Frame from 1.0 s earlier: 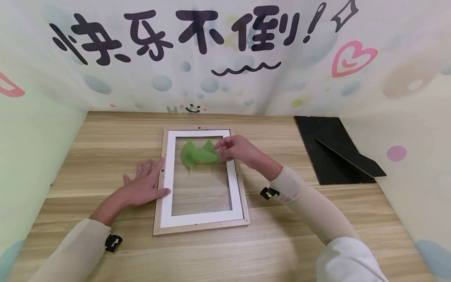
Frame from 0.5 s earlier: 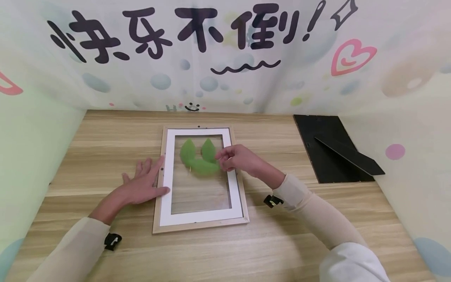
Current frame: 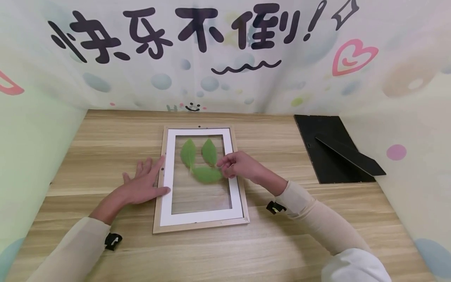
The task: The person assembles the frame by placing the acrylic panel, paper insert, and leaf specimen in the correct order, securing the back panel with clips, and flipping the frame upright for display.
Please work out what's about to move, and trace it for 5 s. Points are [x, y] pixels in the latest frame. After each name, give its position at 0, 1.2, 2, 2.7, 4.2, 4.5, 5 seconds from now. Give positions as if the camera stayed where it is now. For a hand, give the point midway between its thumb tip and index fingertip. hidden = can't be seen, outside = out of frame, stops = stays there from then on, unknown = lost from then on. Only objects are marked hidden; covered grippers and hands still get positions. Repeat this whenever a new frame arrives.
right hand: [221, 171] [209, 185] [207, 186] [206, 181] [285, 125] [301, 128] [326, 136]

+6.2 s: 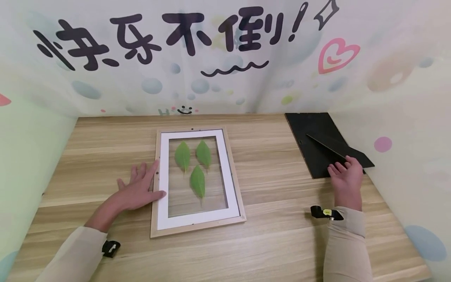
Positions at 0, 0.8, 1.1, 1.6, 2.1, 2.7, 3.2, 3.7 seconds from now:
right hand: [345, 159] [359, 172] [362, 173] [362, 173] [361, 173] [360, 171] [359, 170] unknown

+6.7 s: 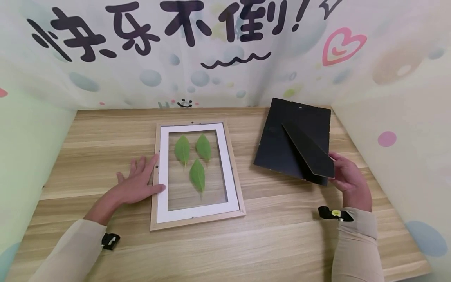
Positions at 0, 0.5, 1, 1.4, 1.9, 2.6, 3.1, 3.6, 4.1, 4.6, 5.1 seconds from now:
black back panel with stand: [295, 140] [286, 137] [265, 135] [246, 134] [225, 133] [213, 136] [203, 137] [195, 140] [192, 144] [192, 149] [194, 153]
right hand: [324, 157] [314, 153] [294, 151] [277, 151] [258, 151] [247, 150] [239, 151] [232, 153] [229, 155] stops

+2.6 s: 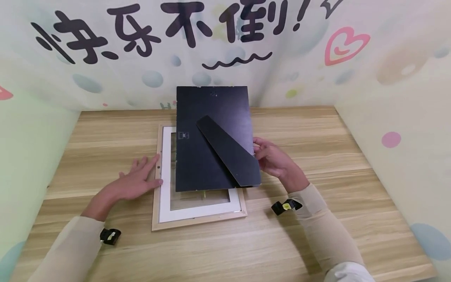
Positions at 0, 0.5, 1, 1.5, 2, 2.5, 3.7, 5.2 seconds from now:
black back panel with stand: [214, 136] [204, 137] [196, 141] [193, 144] [193, 149] [195, 153] [196, 161] [196, 165]
left hand: [160, 165] [154, 146] [155, 140] [156, 143] [156, 148] [158, 152] [159, 158] [160, 161]
right hand: [248, 150] [240, 151] [233, 154] [230, 156] [231, 158] [232, 158] [232, 165] [231, 163]

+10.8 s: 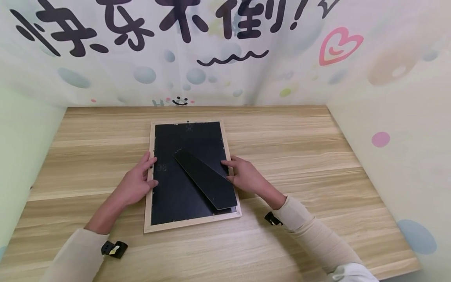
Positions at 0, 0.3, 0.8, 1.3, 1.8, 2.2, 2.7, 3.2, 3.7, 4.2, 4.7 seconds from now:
left hand: [156, 169] [156, 169] [160, 170] [163, 172] [167, 173] stops
right hand: [223, 170] [223, 170] [223, 170] [223, 169] [223, 169] [223, 168] [228, 156] [224, 158] stops

